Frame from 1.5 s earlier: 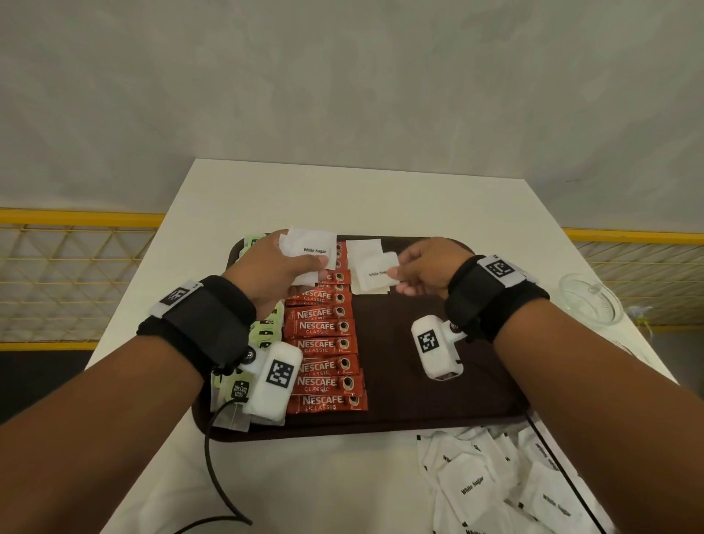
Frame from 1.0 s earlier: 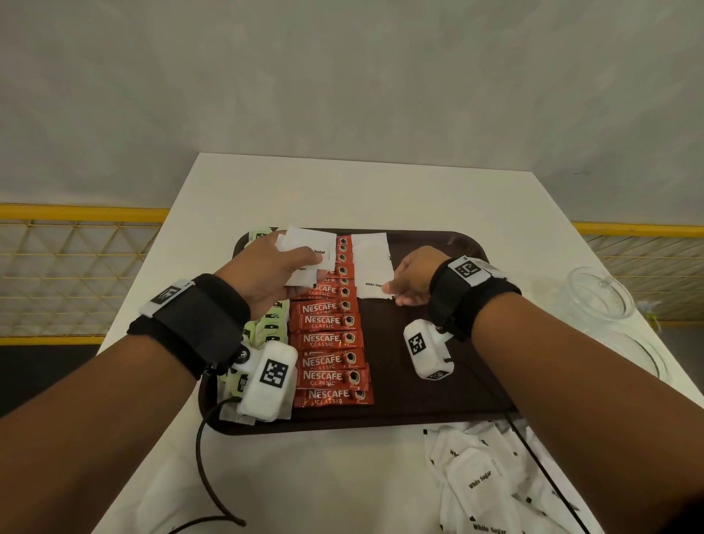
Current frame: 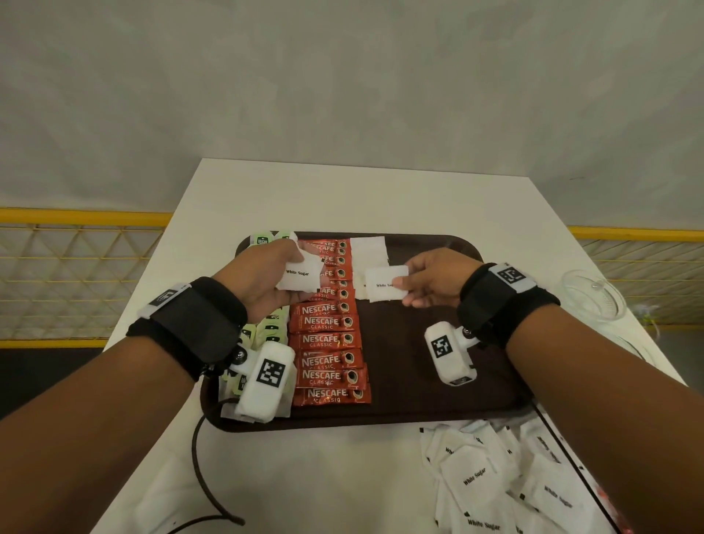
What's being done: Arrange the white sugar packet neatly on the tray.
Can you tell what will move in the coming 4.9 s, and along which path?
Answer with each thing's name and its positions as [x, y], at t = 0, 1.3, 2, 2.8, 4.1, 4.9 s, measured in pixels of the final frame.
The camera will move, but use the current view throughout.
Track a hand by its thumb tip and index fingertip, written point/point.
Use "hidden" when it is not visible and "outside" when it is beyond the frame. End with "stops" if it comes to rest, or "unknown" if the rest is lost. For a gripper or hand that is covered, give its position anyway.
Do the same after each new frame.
white sugar packet: [386, 283] [375, 297] hidden hidden hidden hidden
white sugar packet: [299, 271] [366, 272] [375, 304] hidden hidden hidden
white sugar packet: hidden [327, 273] [313, 286] [376, 296] [381, 310] [379, 321]
white sugar packet: hidden hidden hidden [307, 290] [299, 294] [343, 276]
left hand: [302, 260]/[317, 250] [337, 262]/[337, 256] [322, 281]/[323, 266] [327, 273]/[334, 277] [294, 290]/[320, 294] [343, 276]/[339, 277]
right hand: [394, 284]/[395, 283] [374, 277]/[378, 268] [380, 300]/[394, 295] [387, 291]/[386, 287] [400, 312]/[402, 312] [351, 284]/[365, 285]

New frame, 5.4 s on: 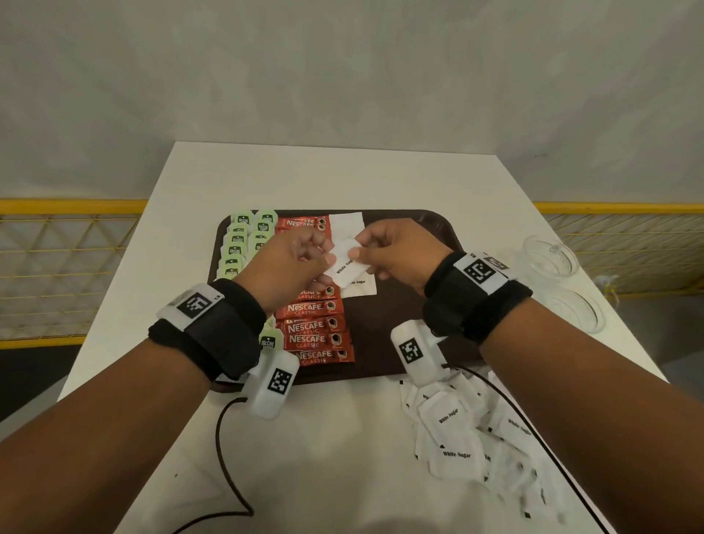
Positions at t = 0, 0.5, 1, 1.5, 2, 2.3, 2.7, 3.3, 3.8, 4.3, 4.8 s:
white sugar packet: [345, 264] [367, 286] [359, 292] [359, 292] [359, 292] [359, 292] [359, 292] [359, 292] [359, 292] [359, 292] hidden
bunch of white sugar packets: hidden hidden hidden [457, 412] [460, 422] [462, 428] [447, 439] [434, 454] [425, 409] [336, 340] [289, 287]
white sugar packet: hidden hidden hidden hidden hidden hidden hidden hidden hidden [384, 353] [365, 300]
left hand: [333, 257]/[332, 249] [304, 237]/[311, 230] [315, 262]/[322, 262] [468, 432]/[447, 390] [469, 476]/[439, 397] [488, 457]/[431, 403] [472, 482]/[419, 413] [459, 487]/[429, 447] [458, 441]/[431, 388] [352, 352]/[349, 319] [301, 290]/[292, 269]
right hand: [351, 252]/[352, 250] [379, 290]/[382, 285] [375, 286]/[392, 290] [484, 420]/[484, 401] [487, 482]/[482, 438] [485, 464]/[484, 430] [482, 458]/[460, 439] [499, 455]/[483, 441] [442, 418]/[449, 391] [396, 362]/[407, 348] [377, 299]/[384, 295]

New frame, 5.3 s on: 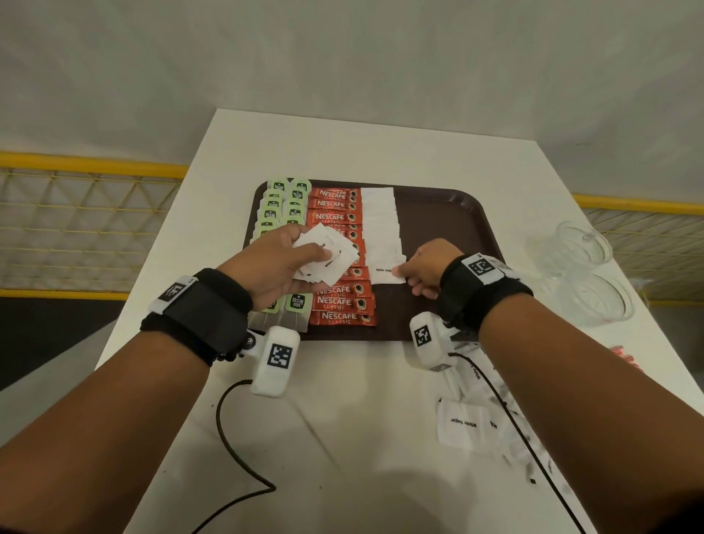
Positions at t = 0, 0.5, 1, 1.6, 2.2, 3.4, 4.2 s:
bunch of white sugar packets: [326, 253] [354, 260] [339, 254] [326, 244] [348, 256] [339, 268] [343, 274]
white sugar packet: hidden [374, 270] [401, 252] [391, 280] [391, 285] hidden hidden
white sugar packet: hidden hidden hidden hidden [367, 264] [394, 294] [394, 294]
left hand: [331, 254]/[328, 237] [366, 276]/[362, 241] [351, 274]/[341, 235] [333, 258]/[318, 226] [360, 274]/[352, 235] [336, 266]/[341, 248] [352, 273]/[347, 260]
right hand: [393, 269]/[406, 277] [361, 255]/[377, 248] [406, 251]/[409, 250] [396, 276]/[407, 282] [375, 246]/[388, 252] [393, 263]/[410, 270] [412, 273]/[405, 264]

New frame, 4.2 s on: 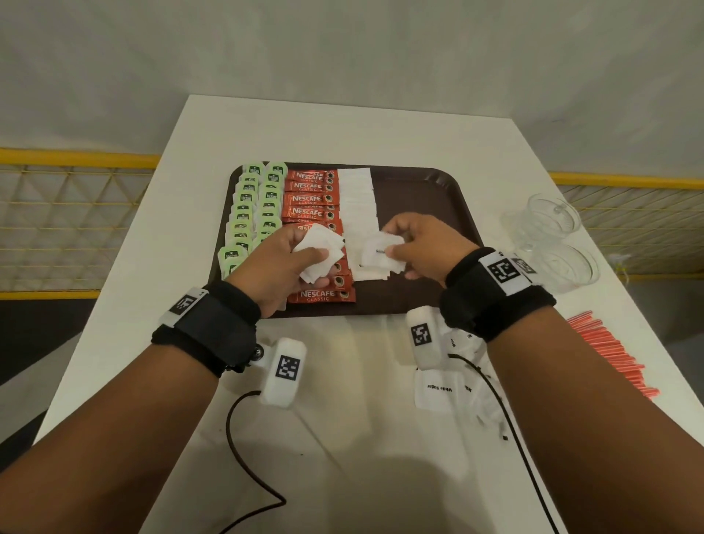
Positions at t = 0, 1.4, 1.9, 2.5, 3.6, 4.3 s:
white sugar packet: [383, 252] [376, 272] [373, 285] hidden hidden hidden
white sugar packet: hidden [326, 249] [330, 264] [373, 290] stops
bunch of white sugar packets: hidden hidden hidden hidden [486, 366] [460, 379]
left hand: [327, 250]/[323, 238] [327, 242]/[327, 240] [323, 253]/[327, 257] [357, 286]/[357, 268] [485, 423]/[473, 334] [446, 430]/[432, 336]
right hand: [386, 248]/[380, 239] [384, 275]/[392, 272] [380, 284]/[400, 283] [385, 284]/[396, 283] [514, 385]/[514, 343] [478, 394]/[489, 342]

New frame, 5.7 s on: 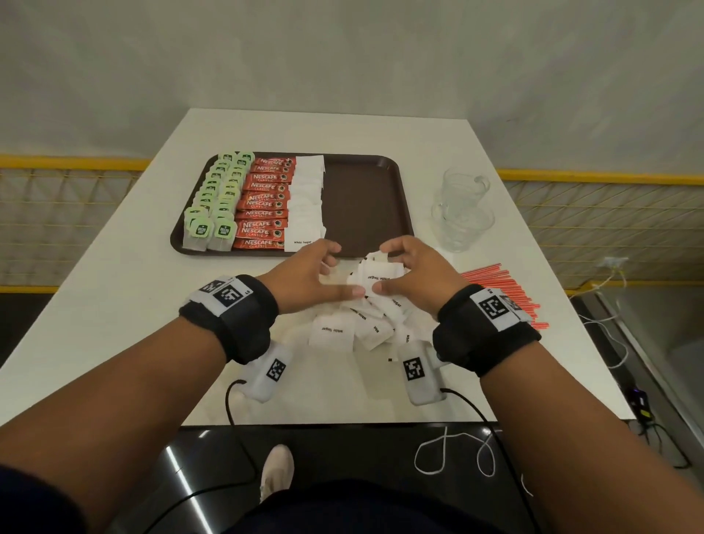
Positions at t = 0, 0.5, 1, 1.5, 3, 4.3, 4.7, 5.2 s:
bunch of white sugar packets: [375, 279] [350, 232] [313, 187] [303, 142] [281, 154] [275, 150] [275, 153] [286, 162]
left hand: [364, 290]/[342, 249] [345, 211]/[361, 216] [311, 172]/[320, 166] [303, 115]/[317, 126] [283, 141]/[290, 142] [278, 134]/[282, 138] [278, 137]/[282, 141] [293, 147]/[295, 155]
right hand: [371, 289]/[379, 251] [344, 231]/[362, 202] [311, 178]/[312, 156] [310, 127]/[314, 117] [328, 130]/[340, 146] [345, 159]/[347, 156] [344, 170]/[351, 169] [303, 140]/[304, 140]

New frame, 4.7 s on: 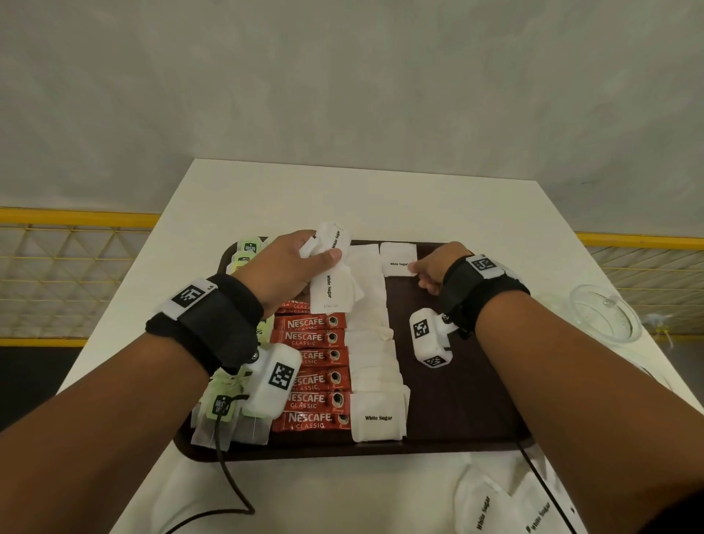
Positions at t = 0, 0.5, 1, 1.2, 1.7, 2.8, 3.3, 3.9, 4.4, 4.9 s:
bunch of white sugar packets: [331, 269] [348, 283] [331, 285] [333, 285] [316, 248] [319, 252] [326, 244] [329, 257] [332, 268] [357, 281]
white sugar packet: hidden [365, 253] [401, 267] [401, 268] hidden hidden hidden hidden hidden hidden
white sugar packet: hidden hidden hidden hidden [343, 264] [403, 278] [405, 284] hidden hidden hidden
white sugar packet: hidden hidden hidden hidden hidden [339, 260] [357, 254] [407, 286] [404, 286] [409, 296]
left hand: [339, 249]/[340, 250] [362, 266]/[358, 269] [339, 262]/[340, 271] [336, 261]/[338, 268] [327, 240]/[325, 236] [328, 258]/[319, 235] [343, 254]/[331, 228] [339, 257]/[330, 239] [345, 272]/[338, 253] [373, 294]/[367, 277]
right hand: [409, 267]/[420, 267] [371, 248]/[371, 247] [407, 268]/[414, 264] [404, 269]/[418, 274] [342, 263]/[361, 264] [404, 276]/[416, 265] [359, 255]/[366, 251] [416, 287]/[421, 281] [408, 286]/[430, 288] [361, 271]/[363, 257]

